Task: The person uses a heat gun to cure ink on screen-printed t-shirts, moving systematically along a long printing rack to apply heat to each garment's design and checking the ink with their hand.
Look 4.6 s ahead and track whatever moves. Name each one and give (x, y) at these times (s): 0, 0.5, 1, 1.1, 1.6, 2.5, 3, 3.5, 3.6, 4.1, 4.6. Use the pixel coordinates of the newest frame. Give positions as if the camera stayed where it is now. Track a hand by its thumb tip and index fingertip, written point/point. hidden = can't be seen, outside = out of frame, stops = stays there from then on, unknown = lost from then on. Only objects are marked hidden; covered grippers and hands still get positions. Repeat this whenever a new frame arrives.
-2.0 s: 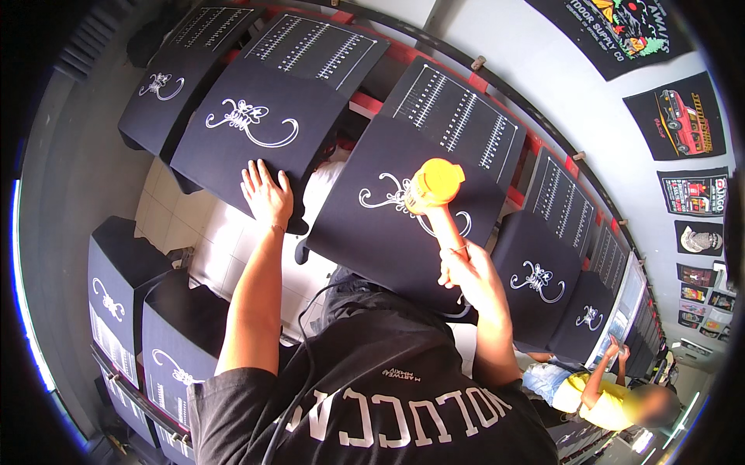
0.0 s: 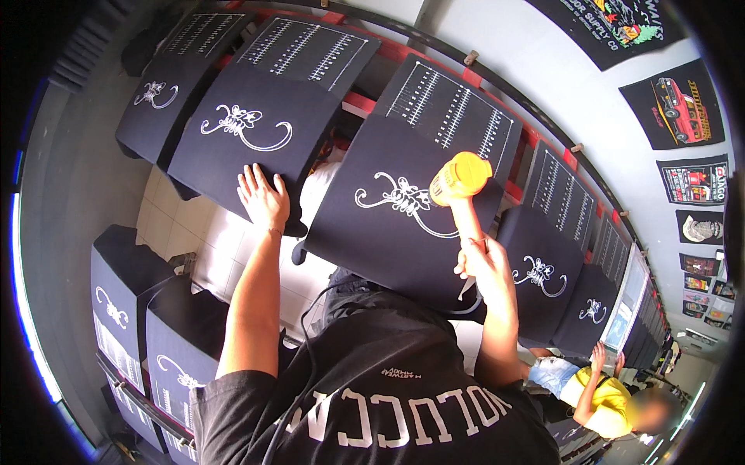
orange heat gun: (460, 188) (464, 191) (459, 203) (455, 199) (443, 206) (471, 227) (484, 233) (499, 232) (500, 229) (503, 215) (495, 208)
right hand: (467, 238)/(461, 242) (475, 236)/(466, 241) (465, 252)/(459, 254) (461, 249)/(456, 250) (451, 258)/(446, 260) (465, 279)/(459, 278) (478, 281)/(471, 281) (489, 275)/(482, 275) (491, 272)/(483, 272) (493, 256)/(486, 259) (489, 252)/(481, 254)

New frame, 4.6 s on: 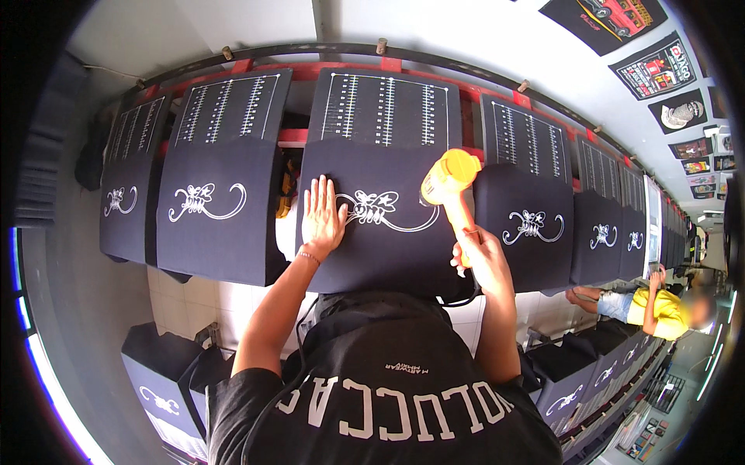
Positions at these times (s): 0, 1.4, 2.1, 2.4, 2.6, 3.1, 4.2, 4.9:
orange heat gun: (451, 186) (384, 198) (549, 224) (550, 229) (548, 227) (542, 225) (551, 230) (557, 220)
left hand: (345, 207)/(330, 182) (348, 257)/(334, 233) (357, 245)/(334, 239) (368, 252)/(343, 250) stops
right hand: (460, 231)/(456, 235) (407, 252)/(403, 250) (558, 262)/(550, 263) (563, 263)/(555, 266) (562, 261)/(553, 263) (557, 261)/(548, 261) (565, 263)/(558, 264) (569, 255)/(559, 255)

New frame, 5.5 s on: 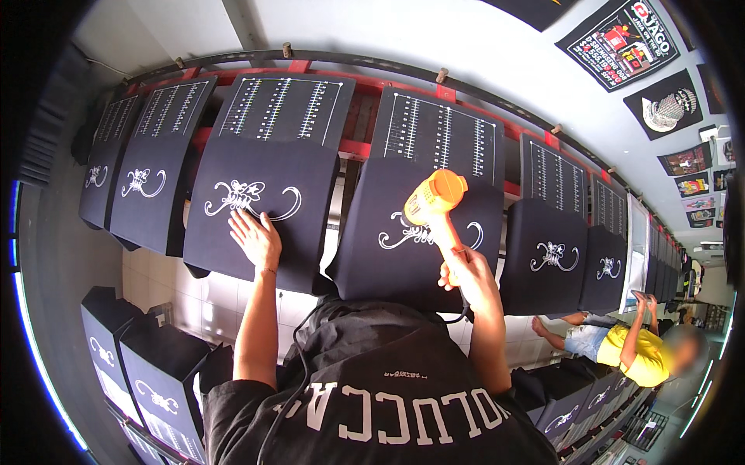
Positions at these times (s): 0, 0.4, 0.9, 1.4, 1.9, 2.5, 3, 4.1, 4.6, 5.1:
orange heat gun: (436, 206) (418, 202) (446, 201) (445, 207) (443, 221) (456, 217) (456, 227) (460, 207) (469, 214) (476, 208)
left hand: (263, 216)/(239, 210) (307, 227)/(284, 210) (318, 213)/(299, 192) (246, 213)/(225, 206) (284, 225)/(263, 213) (304, 238)/(281, 227) (302, 236)/(279, 226) (304, 240)/(283, 227) (342, 231)/(322, 212) (396, 233)/(384, 206)
right hand: (445, 251)/(439, 255) (430, 247)/(427, 253) (449, 246)/(444, 247) (455, 248)/(449, 252) (459, 264)/(452, 266) (468, 263)/(462, 262) (477, 268)/(470, 270) (473, 248)/(465, 253) (481, 255)/(475, 261) (481, 248)/(475, 252)

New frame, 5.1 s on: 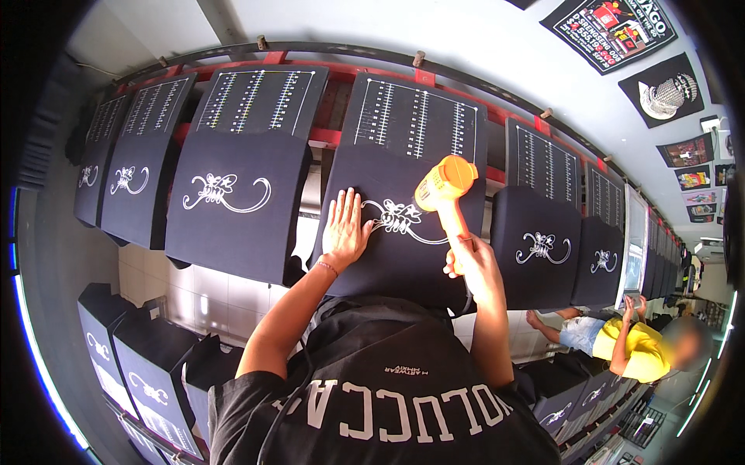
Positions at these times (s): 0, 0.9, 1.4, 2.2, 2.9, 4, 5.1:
orange heat gun: (446, 194) (435, 211) (430, 222) (457, 231) (483, 228) (491, 207) (493, 219)
left hand: (369, 222)/(356, 194) (367, 258)/(359, 229) (362, 256)/(352, 227) (367, 221)/(352, 194) (375, 227)/(357, 202) (375, 239)/(357, 214) (383, 226)/(371, 200)
right hand: (451, 238)/(446, 242) (447, 256)/(441, 259) (445, 271)/(438, 271) (467, 278)/(460, 280) (494, 272)/(486, 274) (499, 250)/(492, 252) (498, 261)/(491, 265)

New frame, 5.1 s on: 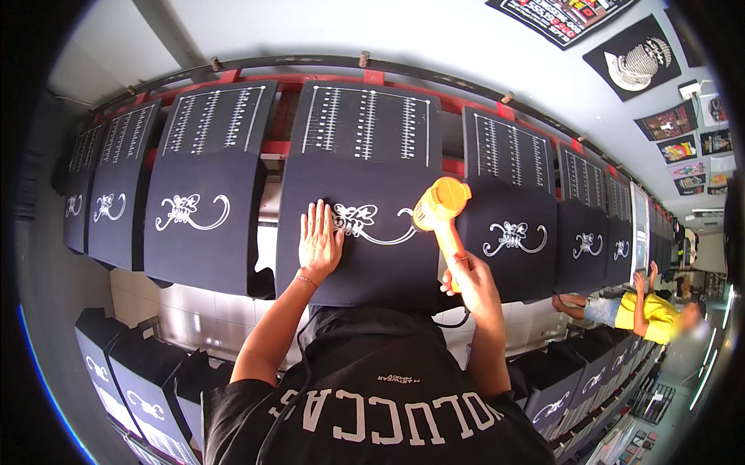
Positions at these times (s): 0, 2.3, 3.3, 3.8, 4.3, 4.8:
orange heat gun: (441, 213) (519, 243) (541, 228) (538, 229) (533, 219) (540, 220)
right hand: (450, 257)/(445, 261) (538, 277)/(531, 275) (553, 261)/(546, 260) (553, 261)/(544, 259) (544, 253)/(537, 254) (549, 253)/(542, 254)

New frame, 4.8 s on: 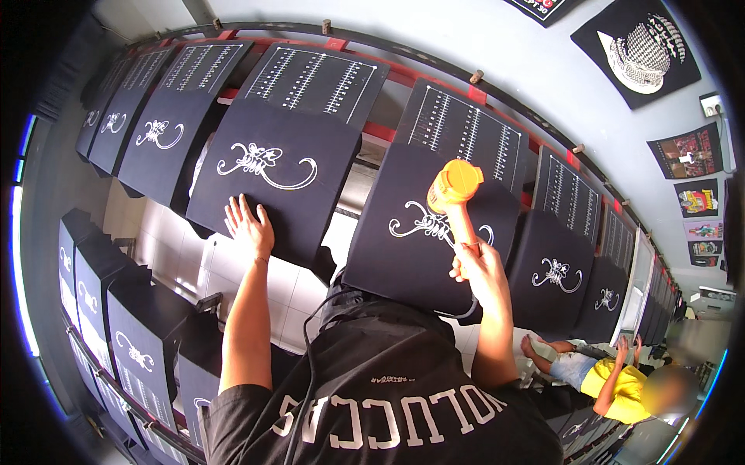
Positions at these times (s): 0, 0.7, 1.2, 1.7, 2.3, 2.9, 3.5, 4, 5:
orange heat gun: (454, 196) (469, 204) (461, 211) (460, 224) (471, 225) (484, 229) (486, 209) (497, 209) (488, 223)
left hand: (257, 207)/(240, 196) (258, 206)/(238, 195) (262, 175)/(240, 168) (307, 178)/(291, 158) (334, 200)/(321, 174) (329, 214)/(314, 191) (296, 216)/(273, 207) stops
right hand: (458, 244)/(454, 246) (464, 247)/(460, 249) (459, 257)/(453, 259) (462, 274)/(455, 275) (469, 272)/(462, 274) (483, 276)/(476, 276) (491, 252)/(485, 256) (501, 253)/(493, 254) (498, 266)/(492, 268)

